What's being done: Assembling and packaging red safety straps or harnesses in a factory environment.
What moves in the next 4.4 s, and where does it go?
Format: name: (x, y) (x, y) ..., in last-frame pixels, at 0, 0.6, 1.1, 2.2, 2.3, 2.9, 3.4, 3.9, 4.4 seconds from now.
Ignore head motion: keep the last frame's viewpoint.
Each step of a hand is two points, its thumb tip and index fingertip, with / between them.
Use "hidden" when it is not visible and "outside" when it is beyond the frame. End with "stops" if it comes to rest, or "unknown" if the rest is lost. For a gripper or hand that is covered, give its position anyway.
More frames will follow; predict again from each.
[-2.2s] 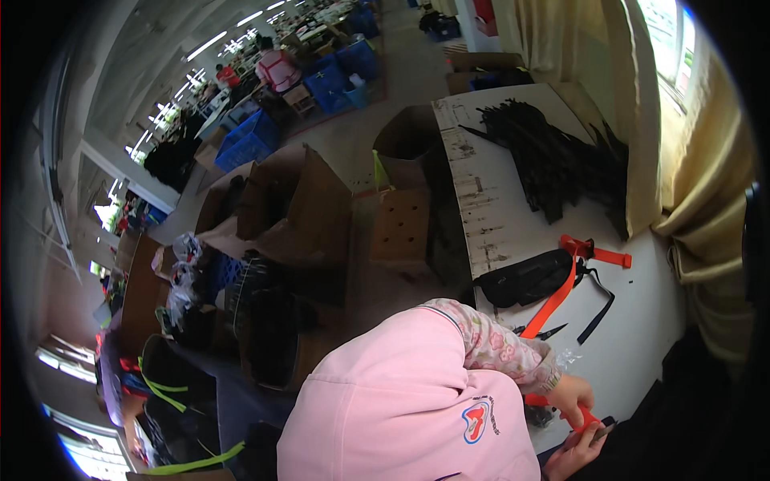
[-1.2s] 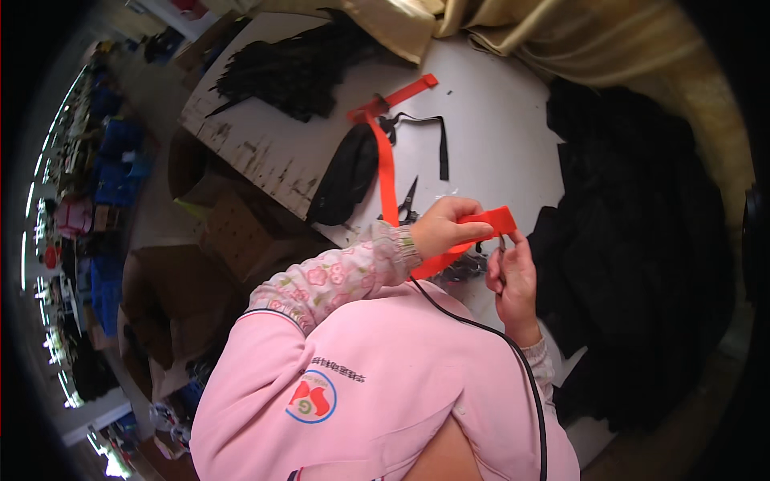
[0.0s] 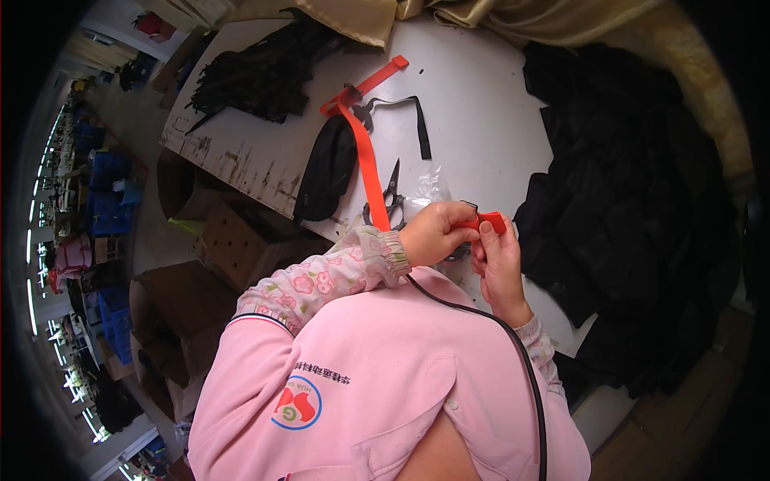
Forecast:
long orange-red strap: (380, 219) (383, 216) (406, 246) (425, 253) (430, 237) (374, 196) (370, 202) (362, 199) (361, 196)
black plastic buckle: hidden hidden (469, 198) (498, 110) (470, 101) (471, 145) (482, 164) (494, 161) (519, 164)
small thread snips: hidden (495, 230) (502, 250) hidden hidden hidden hidden hidden hidden
left hand: (480, 235)/(476, 232) (469, 220)/(467, 220) (424, 170)/(430, 157) (441, 172)/(450, 159) (458, 160)/(474, 167) (474, 189)/(474, 175) (480, 199)/(471, 185) (498, 202)/(485, 185) (499, 209)/(486, 193)
right hand: (491, 222)/(481, 219) (517, 221)/(493, 218) (502, 255)/(509, 251) (493, 169)/(490, 157) (484, 171)/(475, 160) (471, 173)/(487, 166) (479, 189)/(487, 180) (498, 182)/(498, 175) (530, 174)/(524, 173)

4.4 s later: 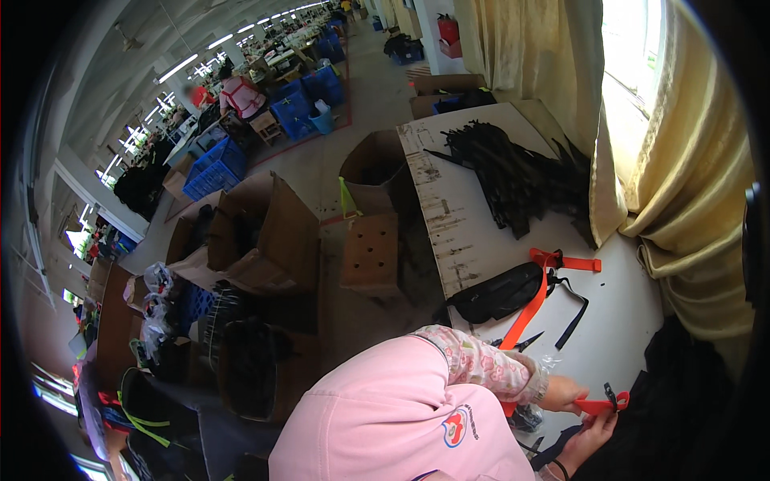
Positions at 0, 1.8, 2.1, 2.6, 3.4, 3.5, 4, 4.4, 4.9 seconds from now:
long orange-red strap: (514, 334) (548, 403) (557, 388) (531, 386) (598, 313) (598, 307) (589, 308) (611, 330) (563, 315)
black plastic buckle: (611, 397) (643, 398) (638, 375) (657, 415) (637, 432) (627, 432) (624, 439) (648, 416) (635, 413)
left hand: (577, 415)/(578, 400) (571, 392)/(558, 410) (594, 352)/(592, 376) (582, 402)/(596, 393) (607, 270)/(612, 264) (599, 244)/(600, 236) (577, 252)/(578, 249) (585, 395)/(592, 393) (571, 412)/(572, 400)
right hand: (611, 408)/(608, 405) (639, 412)/(627, 414) (596, 421)/(586, 416) (596, 388)/(618, 382) (596, 432)/(597, 435) (583, 440)/(585, 441) (576, 443)/(579, 445) (579, 411)/(599, 412) (568, 416)/(587, 415)

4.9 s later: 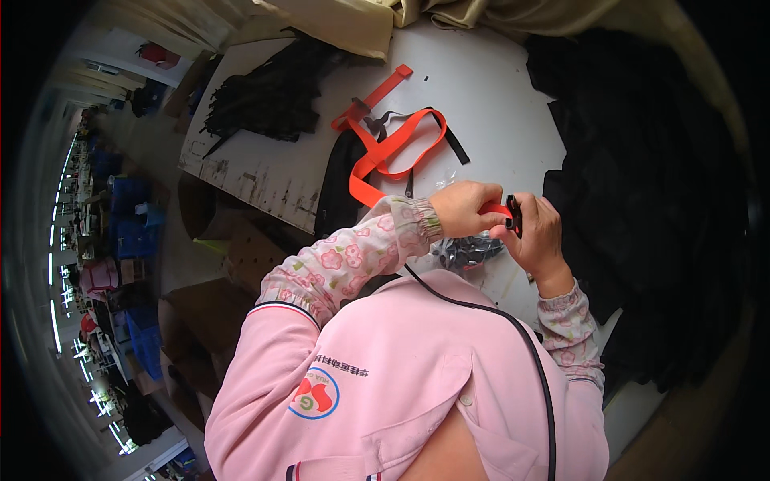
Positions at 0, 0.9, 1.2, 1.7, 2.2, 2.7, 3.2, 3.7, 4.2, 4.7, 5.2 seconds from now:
long orange-red strap: (379, 156) (425, 202) (422, 238) (390, 188) stops
black plastic buckle: (514, 215) (536, 204) (522, 206) stops
left hand: (499, 217)/(489, 206) (446, 182)/(449, 191) (437, 196)/(445, 188) (450, 214)/(459, 194) (454, 221)/(465, 199) (452, 228)/(466, 210) (464, 228)/(467, 226) (464, 228)/(467, 227) (464, 228)/(468, 225) (461, 242)/(469, 237) (465, 233)/(466, 226)
right hand: (490, 233)/(517, 207) (524, 209)/(542, 198) (474, 211)/(484, 200) (462, 202)/(466, 194) (469, 208)/(480, 193) (536, 167)/(523, 178) (464, 211)/(462, 209) (472, 219)/(474, 216) (497, 201)/(500, 191) (485, 220)/(478, 215) (476, 227)/(478, 225)

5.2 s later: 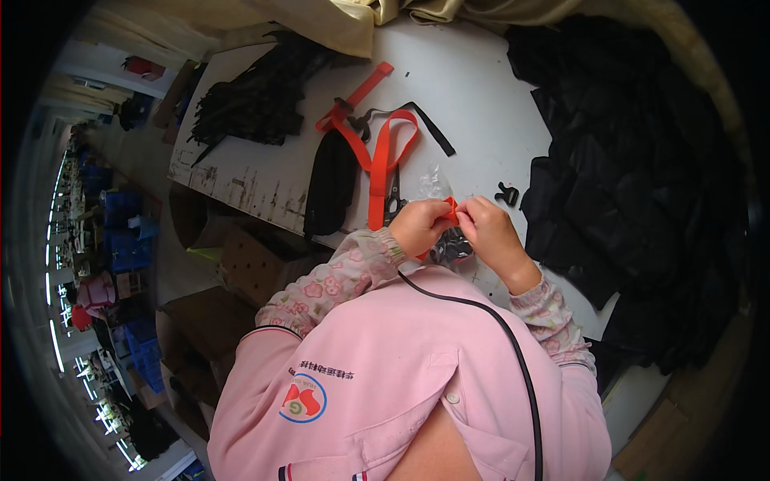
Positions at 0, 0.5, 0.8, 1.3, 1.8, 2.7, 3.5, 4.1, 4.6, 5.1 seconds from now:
left hand: (452, 224)/(453, 217) (446, 217)/(446, 215) (450, 221)/(449, 219) (451, 224)/(454, 220) (451, 233)/(454, 233) (451, 223)/(451, 226) (454, 218)/(455, 212) stops
right hand: (463, 217)/(465, 215) (480, 206)/(480, 198) (468, 204)/(473, 200) (458, 211)/(463, 210) (462, 220)/(457, 216) (476, 204)/(475, 202) (471, 199)/(474, 215) (468, 206)/(459, 209) (480, 214)/(473, 211) (465, 213)/(469, 210)

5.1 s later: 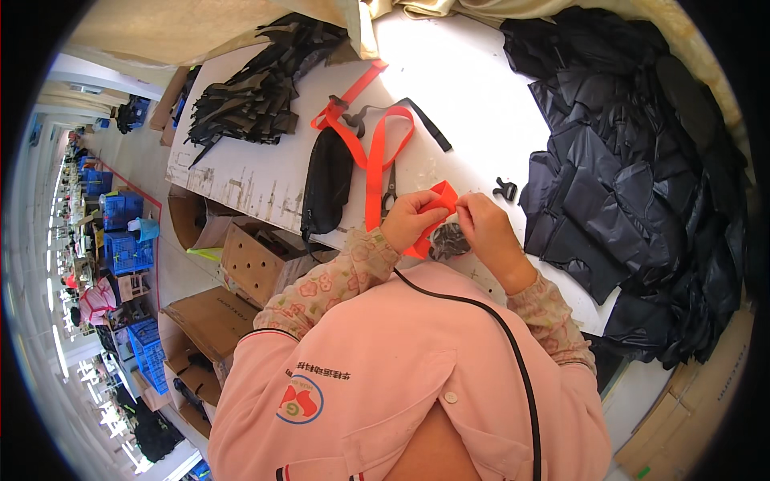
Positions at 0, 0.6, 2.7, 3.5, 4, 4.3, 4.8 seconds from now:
clear plastic bag of black parts: (449, 238) (449, 238) (442, 215) (431, 260) (485, 224) (523, 238) (536, 99)
left hand: (445, 212)/(451, 208) (444, 210)/(450, 206) (439, 179)/(448, 175) (453, 186)/(459, 175) (447, 205)/(449, 179) (465, 198)/(472, 170) (447, 92)/(475, 59)
right hand: (462, 210)/(466, 207) (485, 198)/(484, 192) (469, 180)/(470, 172) (479, 203)/(467, 192) (560, 179)/(557, 165) (595, 182)/(596, 154) (600, 69)/(598, 49)

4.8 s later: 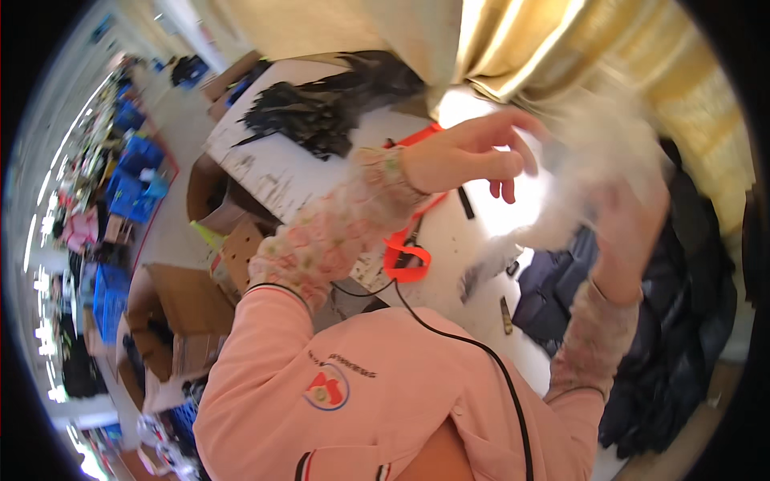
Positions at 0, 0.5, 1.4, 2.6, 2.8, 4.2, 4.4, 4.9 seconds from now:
clear plastic bag of black parts: (571, 180) (570, 141) (582, 209) (545, 227) (520, 240) (546, 283) (553, 291) (563, 278)
left hand: (518, 166)/(536, 150) (514, 114)/(539, 60) (589, 166)/(590, 168) (627, 320)/(628, 309) (594, 332)/(594, 324) (572, 273)/(570, 274) (570, 253)/(567, 253) (562, 233)/(557, 233)
right hand: (611, 174)/(614, 160) (647, 161)/(650, 171) (593, 226)/(601, 199) (551, 251)/(553, 241) (540, 252)/(544, 243) (538, 274)/(545, 262) (535, 273)/(541, 260) (544, 271)/(545, 276)

